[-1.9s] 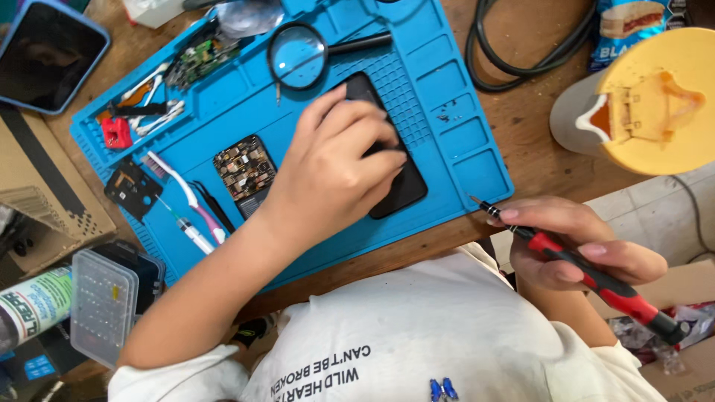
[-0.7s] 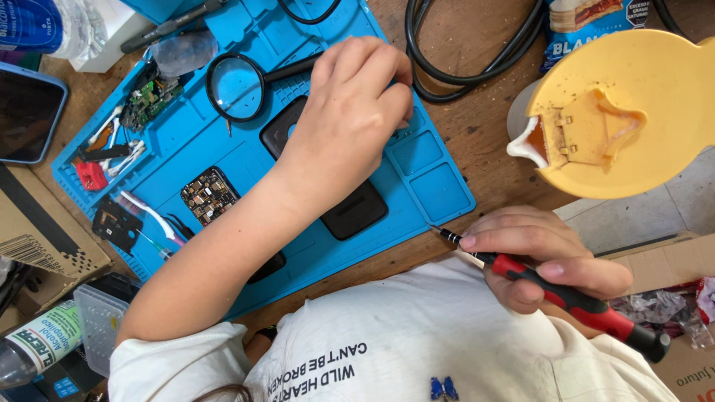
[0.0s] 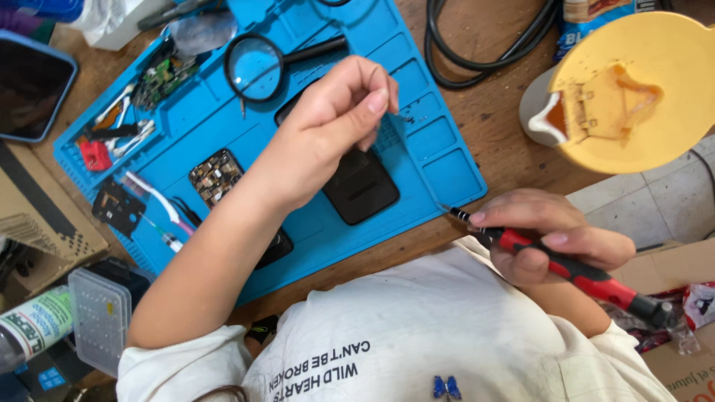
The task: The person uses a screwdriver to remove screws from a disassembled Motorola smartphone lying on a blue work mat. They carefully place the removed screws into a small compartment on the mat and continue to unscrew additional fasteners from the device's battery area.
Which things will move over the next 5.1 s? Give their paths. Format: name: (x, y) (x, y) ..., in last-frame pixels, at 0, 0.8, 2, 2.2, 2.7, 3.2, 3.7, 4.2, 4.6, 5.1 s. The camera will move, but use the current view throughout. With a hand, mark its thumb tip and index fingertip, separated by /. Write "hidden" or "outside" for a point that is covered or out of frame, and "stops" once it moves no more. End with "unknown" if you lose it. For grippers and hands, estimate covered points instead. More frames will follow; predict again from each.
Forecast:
red and black precision screwdriver: (555, 262) (476, 281) (245, 331) (249, 331) (244, 329) (244, 324) (243, 325) (241, 321) (240, 321) (254, 304)
tiny screw: hidden (306, 257) (202, 313) (204, 314) (191, 314) (191, 306) (192, 307) (193, 308) (192, 309) (198, 236)
left hand: (383, 96)/(384, 109) (304, 255)/(272, 246) (209, 314)/(174, 310) (209, 313)/(176, 309) (206, 310)/(179, 311) (207, 301)/(182, 304) (213, 301)/(183, 302) (218, 303)/(184, 302) (216, 303)/(185, 300) (203, 293)/(175, 293)
right hand: (542, 269)/(564, 243) (466, 275)/(485, 245) (250, 379)/(249, 301) (258, 380)/(252, 305) (252, 377)/(245, 303) (253, 374)/(247, 298) (250, 373)/(246, 298) (248, 362)/(245, 292) (246, 361)/(244, 292) (245, 287)/(243, 281)

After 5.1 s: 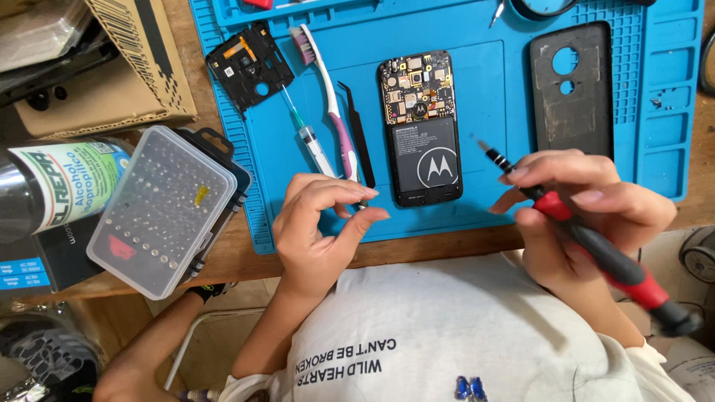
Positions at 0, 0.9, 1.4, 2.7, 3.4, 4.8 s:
red and black precision screwdriver: (581, 234) (539, 271) (525, 253) (494, 207) hidden hidden
tiny screw: (471, 136) (441, 205) (428, 192) hidden hidden hidden
left hand: (387, 211)/(360, 200) (389, 194)/(389, 196) (384, 190)/(389, 194) (386, 233)/(395, 218) (508, 254)/(542, 243) (484, 243)/(517, 234)
right hand: (528, 215)/(594, 202) (481, 260)/(518, 244) (469, 246)/(504, 226) (431, 206)/(454, 189) (456, 216)/(468, 212) (440, 225)/(458, 190)

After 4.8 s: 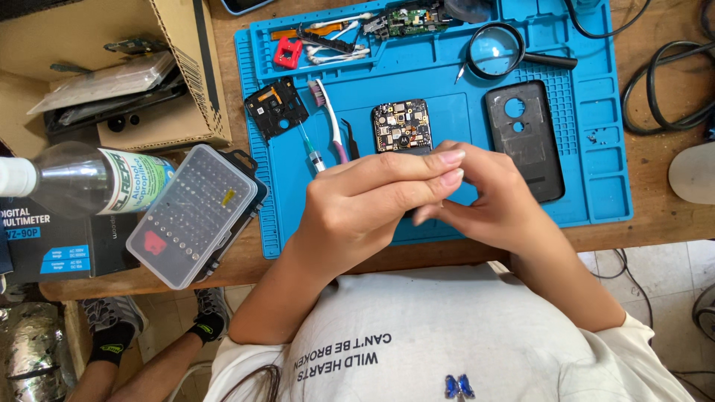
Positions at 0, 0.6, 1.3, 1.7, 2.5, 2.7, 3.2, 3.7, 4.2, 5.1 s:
left hand: (436, 195)/(454, 183) (443, 190)/(472, 195) (430, 198)/(461, 201) (422, 191)/(450, 193) (431, 198)/(462, 203) (421, 191)/(455, 200) (421, 188)/(450, 196) (426, 193)/(460, 205) (423, 192)/(455, 202) (428, 205)/(462, 213)
right hand: (416, 211)/(429, 183) (442, 197)/(451, 208) (427, 211)/(435, 191) (409, 212)/(430, 170) (411, 213)/(448, 185) (431, 213)/(411, 195) (432, 189)/(433, 193) (443, 205)/(416, 204) (443, 208)/(422, 169) (420, 239)/(431, 197)

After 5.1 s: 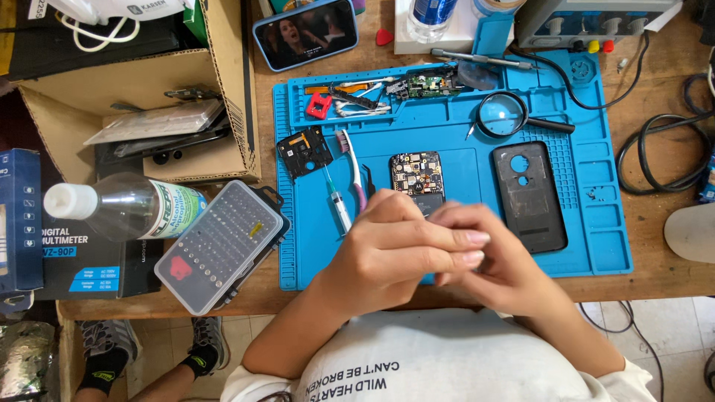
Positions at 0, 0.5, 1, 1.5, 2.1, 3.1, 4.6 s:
left hand: (445, 248)/(475, 257) (448, 262)/(485, 262) (445, 241)/(484, 251) (446, 255)/(483, 257) (457, 264)/(496, 264) (472, 283)/(509, 281) (452, 266)/(488, 278)
right hand: (435, 278)/(446, 240) (454, 264)/(442, 237) (454, 248)/(444, 240) (451, 251)/(458, 262) (463, 274)/(462, 263) (451, 244)/(469, 257) (445, 254)/(471, 251)

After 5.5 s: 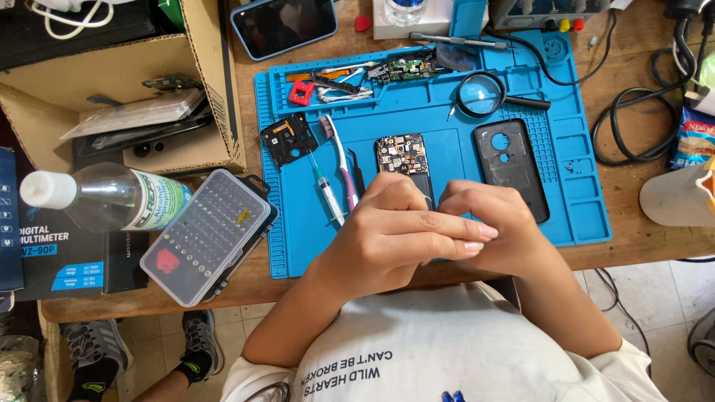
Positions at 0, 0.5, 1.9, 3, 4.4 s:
left hand: (444, 242)/(479, 243) (449, 254)/(474, 245) (450, 244)/(478, 255) (466, 239)/(469, 239) (464, 244)/(473, 245)
right hand: (433, 235)/(447, 223) (438, 243)/(446, 230) (456, 256)/(439, 243) (453, 249)/(451, 230) (441, 244)/(459, 231)

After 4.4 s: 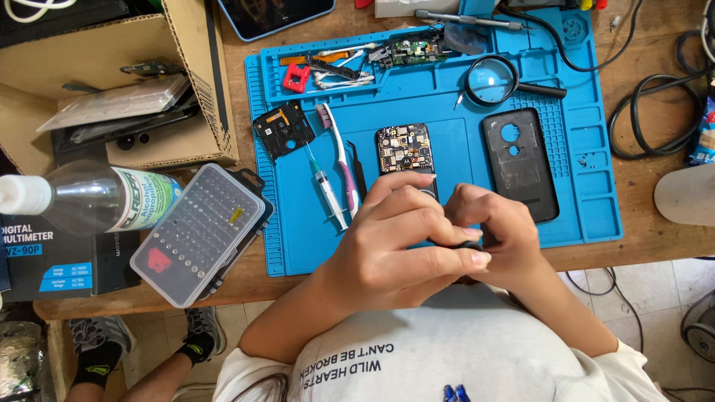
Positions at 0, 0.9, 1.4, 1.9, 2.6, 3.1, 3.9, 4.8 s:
red and black precision screwdriver: (464, 245) (477, 232) (484, 226) (469, 218) (450, 215) (441, 212) (459, 227) (690, 290)
left hand: (472, 259)/(482, 260) (438, 215)/(460, 217) (460, 226)/(491, 216) (440, 223)/(472, 222) (455, 211)/(439, 232) (449, 207)/(425, 231) (469, 229)/(485, 206) (475, 221)/(459, 214)
right hand: (445, 251)/(465, 236) (429, 222)/(471, 218) (457, 205)/(474, 210) (456, 210)/(472, 220) (452, 228)/(466, 204) (441, 226)/(476, 204) (454, 214)/(461, 212) (704, 279)/(685, 282)

